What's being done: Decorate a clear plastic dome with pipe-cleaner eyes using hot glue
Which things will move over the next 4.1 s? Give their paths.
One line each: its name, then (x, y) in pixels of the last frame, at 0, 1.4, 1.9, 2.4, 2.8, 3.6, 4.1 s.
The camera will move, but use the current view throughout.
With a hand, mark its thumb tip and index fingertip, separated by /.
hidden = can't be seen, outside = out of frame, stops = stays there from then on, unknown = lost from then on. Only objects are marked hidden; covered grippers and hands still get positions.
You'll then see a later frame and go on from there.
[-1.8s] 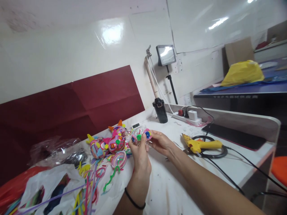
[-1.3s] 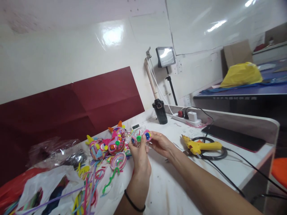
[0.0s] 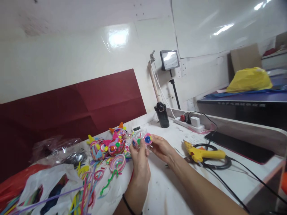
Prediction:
clear plastic dome with pink and blue pipe-cleaner eyes: (141, 139) (142, 137) (142, 137) (144, 136) (144, 135) (130, 119) (131, 113)
left hand: (144, 137)/(140, 140) (144, 136)/(138, 138) (144, 137)/(138, 139) (145, 135)/(140, 138) (146, 133)/(141, 139) (134, 116)/(129, 122) (134, 111)/(130, 117)
right hand: (149, 137)/(148, 140) (149, 137)/(148, 139) (148, 138)/(148, 139) (149, 137)/(151, 136) (149, 136)/(152, 136) (136, 117)/(139, 118) (136, 112)/(139, 114)

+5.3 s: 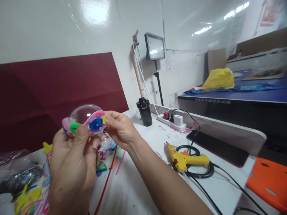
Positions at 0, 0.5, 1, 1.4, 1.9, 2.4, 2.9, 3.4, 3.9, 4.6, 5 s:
left hand: (90, 120)/(84, 123) (93, 120)/(84, 123) (93, 121)/(83, 124) (92, 122)/(83, 127) (91, 122)/(83, 125) (93, 120)/(83, 128) (92, 121)/(83, 128) (92, 121)/(83, 128) (88, 124)/(82, 129) (87, 125)/(81, 128) (85, 125)/(78, 128)
right hand: (104, 115)/(103, 116) (103, 115)/(102, 117) (105, 116)/(102, 116) (106, 115)/(103, 116) (104, 115)/(102, 116) (101, 113)/(103, 115) (105, 114)/(103, 115) (100, 112)/(103, 115) (100, 115)/(103, 120) (101, 120)/(103, 121) (100, 121)/(102, 121)

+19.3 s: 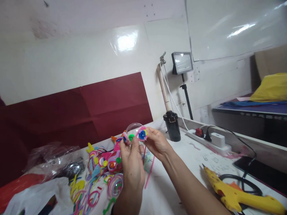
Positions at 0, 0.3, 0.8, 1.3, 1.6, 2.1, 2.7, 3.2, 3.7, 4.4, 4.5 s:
left hand: (138, 135)/(132, 135) (137, 135)/(133, 137) (138, 134)/(134, 137) (139, 135)/(133, 136) (138, 135)/(133, 136) (137, 135)/(132, 136) (136, 135)/(132, 135) (134, 133)/(132, 134) (134, 134)/(132, 135) (133, 134)/(127, 129) (133, 134)/(127, 130)

